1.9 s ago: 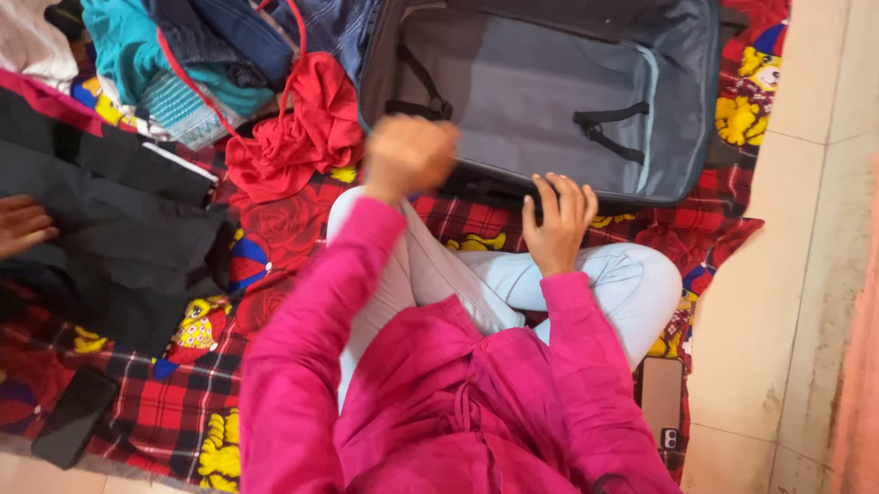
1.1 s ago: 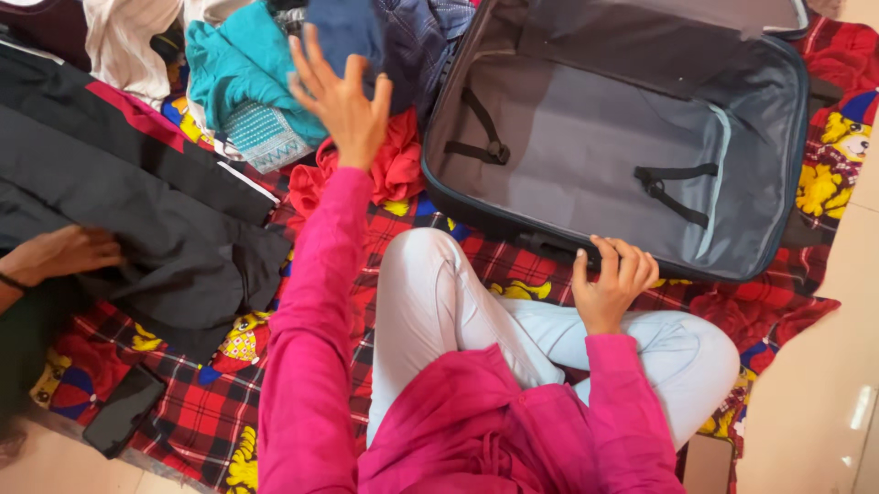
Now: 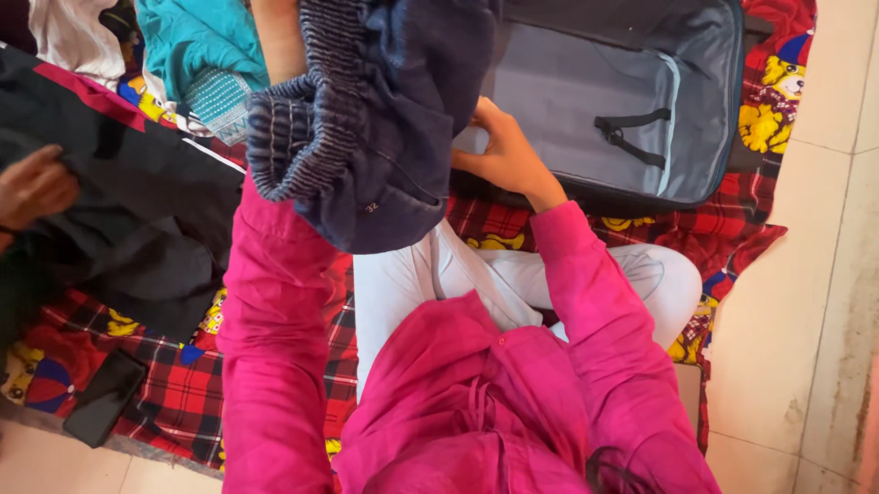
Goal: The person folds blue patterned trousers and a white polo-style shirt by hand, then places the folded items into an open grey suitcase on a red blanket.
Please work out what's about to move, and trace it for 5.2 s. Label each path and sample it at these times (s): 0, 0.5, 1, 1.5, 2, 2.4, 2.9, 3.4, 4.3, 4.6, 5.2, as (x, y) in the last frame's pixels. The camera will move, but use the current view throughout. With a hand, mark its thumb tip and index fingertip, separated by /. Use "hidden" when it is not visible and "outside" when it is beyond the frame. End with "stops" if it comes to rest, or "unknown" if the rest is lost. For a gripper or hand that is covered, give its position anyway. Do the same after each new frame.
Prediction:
blue denim trousers: (403, 104) (351, 139) (388, 201) (484, 184) (517, 237) (520, 220) (516, 218) (524, 212) (581, 264) (570, 292) (577, 296)
right hand: (440, 154)/(437, 103) (433, 170)/(436, 124) (570, 300)/(553, 262) (669, 305)/(683, 285) (774, 308)/(763, 310) (688, 225)/(691, 227) (654, 302)/(659, 294) (687, 243)/(710, 229) (540, 315)/(585, 247) (578, 320)/(597, 278) (548, 320)/(587, 250)

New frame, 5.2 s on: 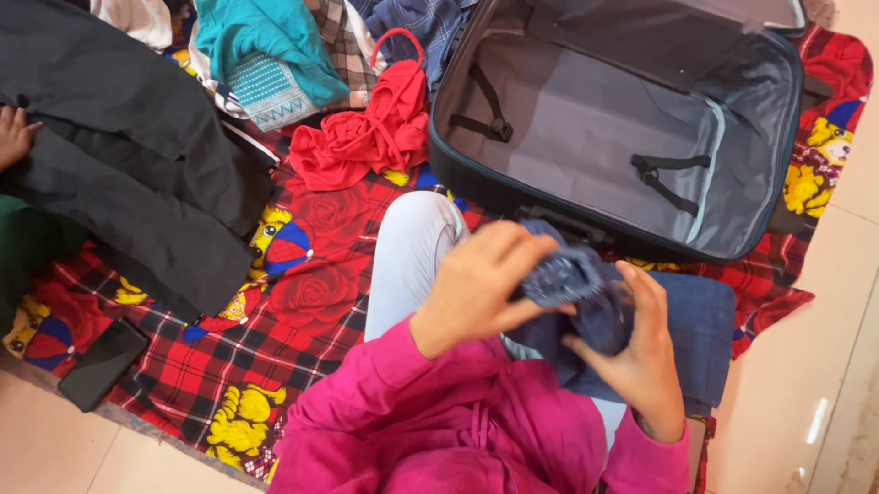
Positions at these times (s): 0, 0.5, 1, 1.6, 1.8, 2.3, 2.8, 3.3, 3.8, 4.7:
blue denim trousers: (618, 316) (577, 273) (599, 293) (595, 308) (598, 312) (586, 292) (610, 178) (567, 228) (609, 214) (552, 194)
left hand: (564, 306)/(553, 242) (402, 133)/(404, 133) (492, 206)/(475, 203) (488, 219)/(479, 212) (503, 227)/(472, 209) (478, 216)/(485, 189) (380, 124)/(376, 103) (383, 186)/(379, 158) (472, 125)/(424, 86) (586, 189)/(596, 178)
right hand: (573, 334)/(626, 271) (738, 303)/(737, 302) (663, 308)/(688, 299) (627, 368)/(644, 361) (608, 378)/(642, 361) (685, 380)/(682, 376) (869, 286)/outside (734, 297)/(760, 289) (841, 277)/(871, 244) (698, 238)/(719, 218)

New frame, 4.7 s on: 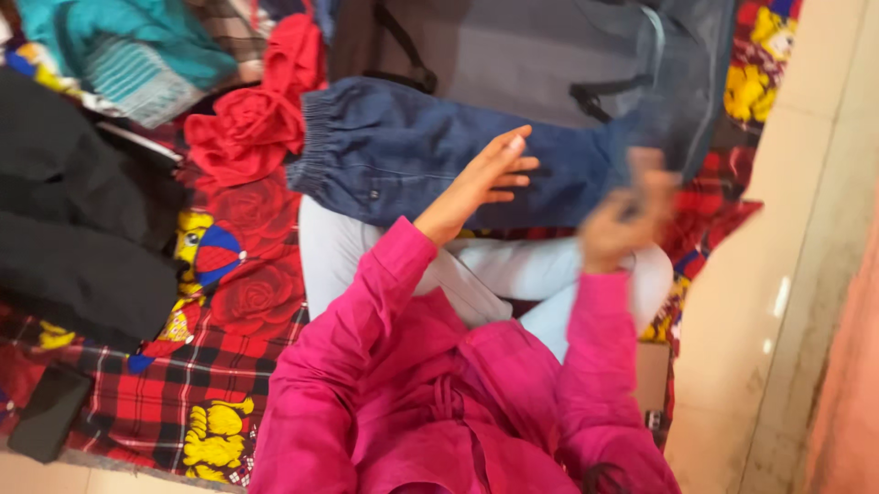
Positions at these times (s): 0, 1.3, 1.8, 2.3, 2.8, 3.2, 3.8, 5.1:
blue denim trousers: (481, 158) (468, 171) (493, 170) (500, 180) (497, 174) (437, 157) (430, 157) (421, 144)
left hand: (511, 150)/(523, 135) (537, 226)/(534, 167) (572, 252)/(567, 177) (508, 259)/(515, 181) (484, 243)/(499, 172) (501, 238)/(490, 203) (436, 249)/(396, 236) (350, 83)/(351, 87)
right hand: (633, 187)/(650, 163) (585, 226)/(587, 204) (638, 223)/(619, 203) (634, 230)/(628, 208) (582, 233)/(598, 181) (486, 185)/(500, 159) (479, 171)/(504, 143) (485, 109)/(499, 108)

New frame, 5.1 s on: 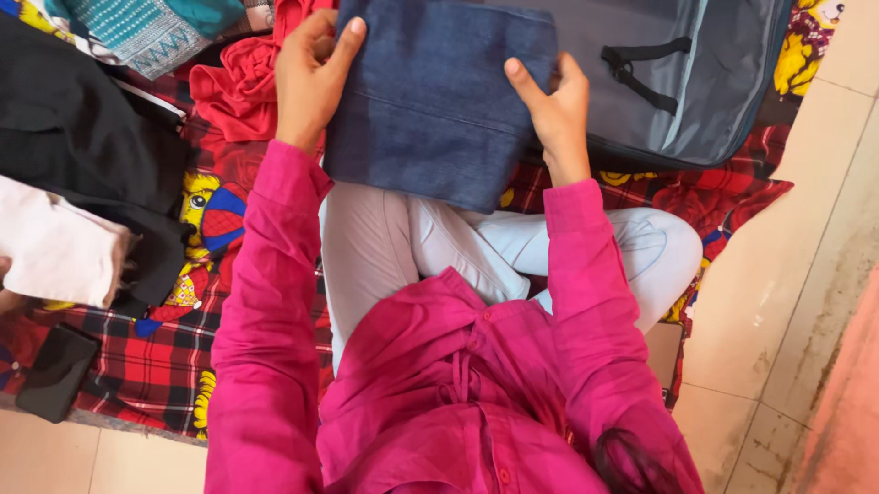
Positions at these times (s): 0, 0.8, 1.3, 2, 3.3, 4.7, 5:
blue denim trousers: (437, 102) (462, 105) (534, 187) (682, 47) outside outside outside
left hand: (359, 23)/(358, 28) (406, 97)/(411, 85) (524, 196)/(545, 154) (576, 78)/(546, 13) (448, 15)/outside (442, 19)/outside (476, 5)/(479, 2)
right hand: (512, 64)/(526, 63) (525, 73)/(555, 51) (551, 206)/(562, 100) (773, 27)/outside (464, 33)/outside (469, 51)/outside (487, 60)/(492, 58)

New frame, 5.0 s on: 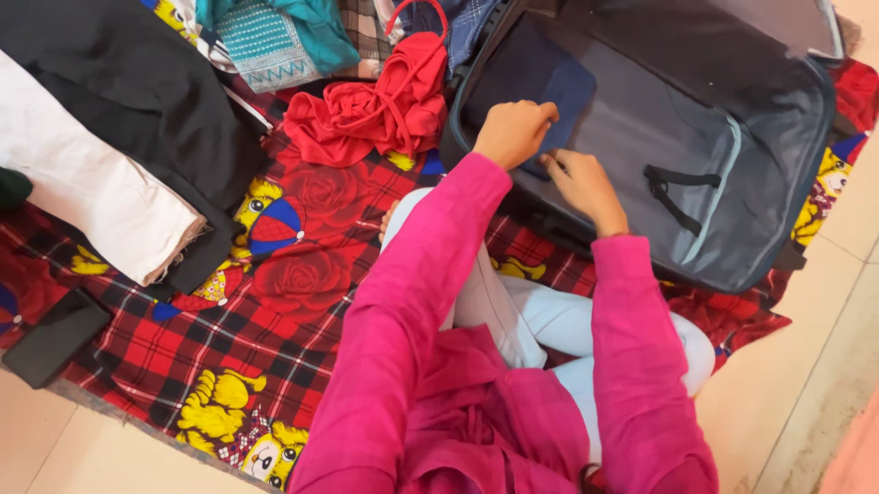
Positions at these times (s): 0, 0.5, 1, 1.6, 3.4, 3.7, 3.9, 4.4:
blue plaid garment: (460, 22) (460, 22) (460, 22) (460, 22) hidden (431, 62) (389, 60) (416, 143)
left hand: (546, 124)/(549, 122) (513, 189)/(521, 184) (501, 229)/(517, 187) (433, 94)/(440, 91) unknown
right hand: (544, 166)/(547, 165) (535, 256)/(540, 218) (526, 263)/(535, 233) (529, 258)/(531, 242) (527, 251)/(529, 239) (529, 252)/(530, 240) (531, 253)/(533, 240) (539, 263)/(545, 251)

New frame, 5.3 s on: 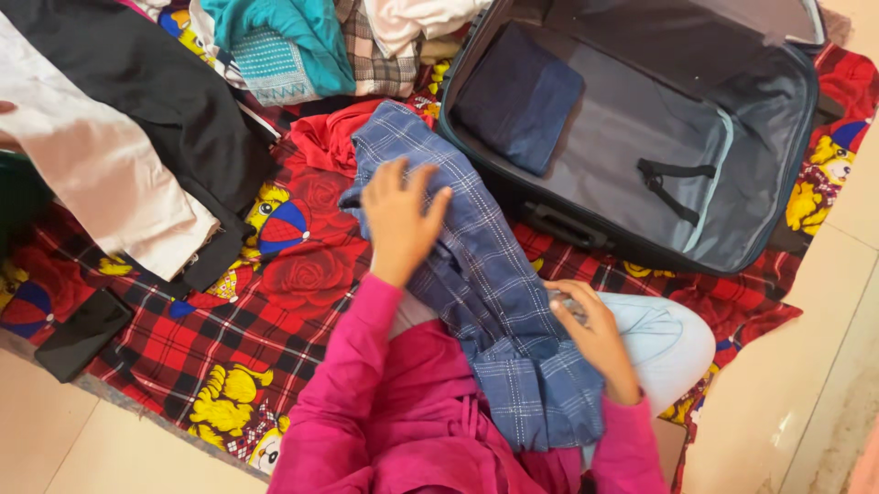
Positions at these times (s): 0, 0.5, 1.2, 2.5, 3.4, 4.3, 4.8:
blue plaid garment: (474, 268) (463, 254) (619, 243) (669, 313) (559, 274) (644, 410) (613, 244)
left hand: (449, 188)/(433, 166) (384, 186)/(370, 182) (544, 205)/(547, 190) (594, 299)/(642, 276) (422, 175)/(415, 144) (370, 477)/(387, 451) (453, 136)/(468, 112)
right hand: (547, 311)/(541, 290) (533, 310)/(540, 294) (663, 329)/(710, 269) (688, 309)/(685, 295) (599, 349)/(654, 309) (645, 398)/(643, 382) (795, 403)/(800, 380)

